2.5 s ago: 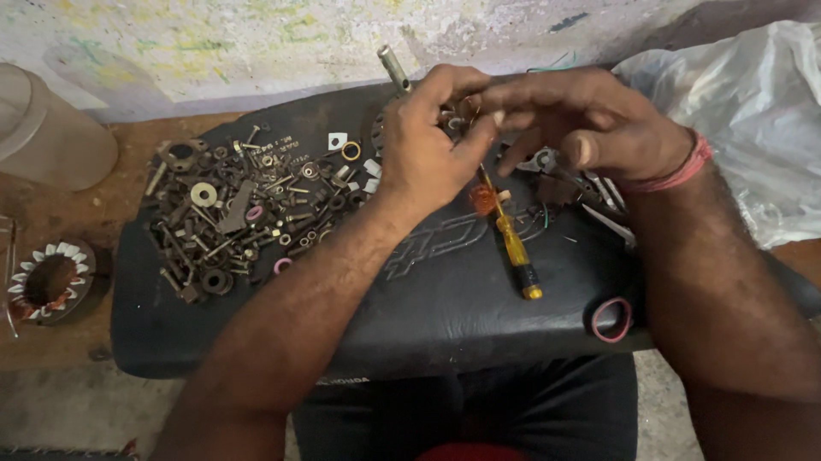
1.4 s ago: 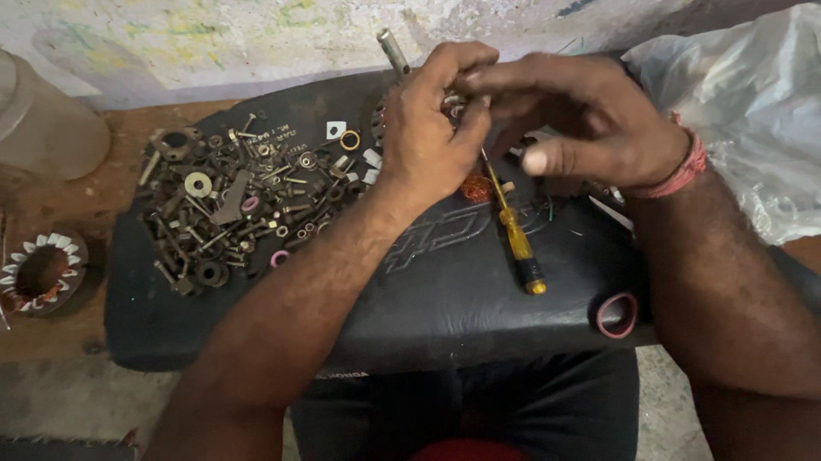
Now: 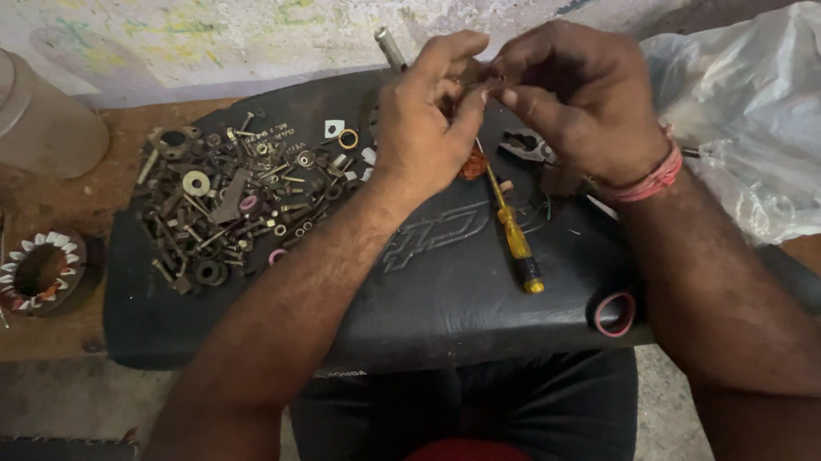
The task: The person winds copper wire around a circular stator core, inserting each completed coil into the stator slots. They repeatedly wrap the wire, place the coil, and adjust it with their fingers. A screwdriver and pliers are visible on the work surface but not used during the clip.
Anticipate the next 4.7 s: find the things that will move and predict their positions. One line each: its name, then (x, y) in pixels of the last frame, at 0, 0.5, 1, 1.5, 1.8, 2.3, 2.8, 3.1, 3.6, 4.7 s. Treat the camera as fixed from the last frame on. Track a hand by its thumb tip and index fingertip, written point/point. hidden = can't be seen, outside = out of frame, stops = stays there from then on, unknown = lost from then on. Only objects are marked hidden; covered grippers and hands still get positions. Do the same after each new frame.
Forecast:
bundle of copper wire: (473, 165) (485, 198) (483, 187) (486, 160) (488, 144) (479, 156) (470, 166) (482, 155) (498, 154) (505, 162)
left hand: (480, 94)/(481, 35) (513, 108)/(505, 27) (503, 104)/(498, 75) (487, 92)/(481, 87) (493, 94)/(492, 78) (500, 109)/(520, 70) (479, 82)/(475, 78) (488, 90)/(484, 78) (493, 107)/(488, 57) (478, 96)/(484, 89)
right hand: (514, 91)/(512, 76) (530, 109)/(517, 69) (559, 80)/(537, 41) (477, 197)/(471, 60) (503, 109)/(500, 69) (532, 49)/(539, 41) (507, 116)/(505, 32) (469, 129)/(475, 48) (519, 71)/(506, 73) (531, 158)/(520, 112)

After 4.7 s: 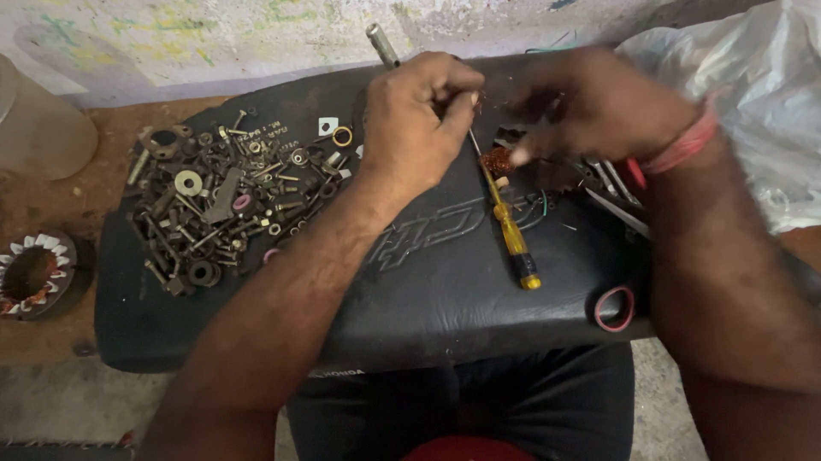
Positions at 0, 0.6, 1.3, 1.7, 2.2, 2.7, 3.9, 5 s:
bundle of copper wire: (496, 160) (492, 141) (487, 118) (499, 99) (478, 93) (470, 73) (502, 85) hidden
left hand: (469, 95)/(474, 87) (470, 90)/(473, 85) (449, 83)/(467, 77) (477, 93)/(473, 84) (490, 106)/(485, 67) (472, 84)/(467, 53) (486, 110)/(486, 38) (397, 62)/(397, 12)
right hand: (522, 156)/(510, 110) (499, 169)/(495, 143) (503, 165)/(498, 149) (509, 92)/(498, 61) (500, 87)/(500, 69) (482, 107)/(475, 48) (485, 106)/(462, 78) (513, 38)/(507, 80)

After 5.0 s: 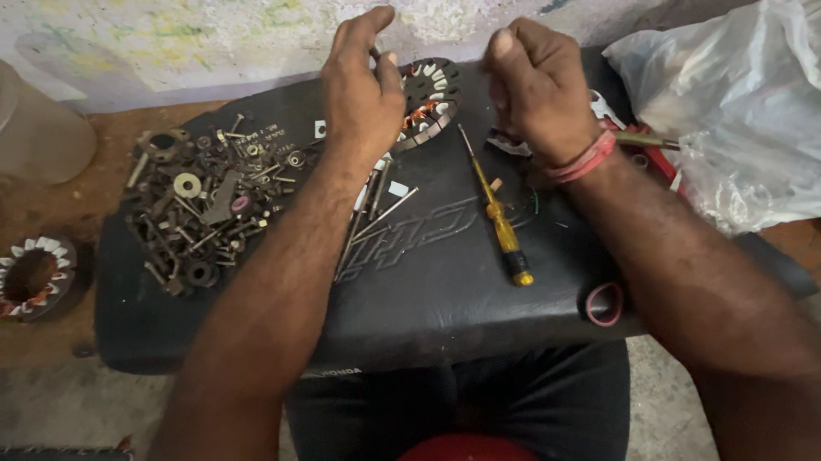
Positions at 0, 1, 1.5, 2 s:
left hand: (387, 60)/(386, 12) (387, 58)/(392, 9) (392, 50)/outside (395, 58)/outside
right hand: (498, 35)/(494, 76) (497, 58)/(468, 70) (478, 118)/(485, 90) (472, 65)/(478, 50)

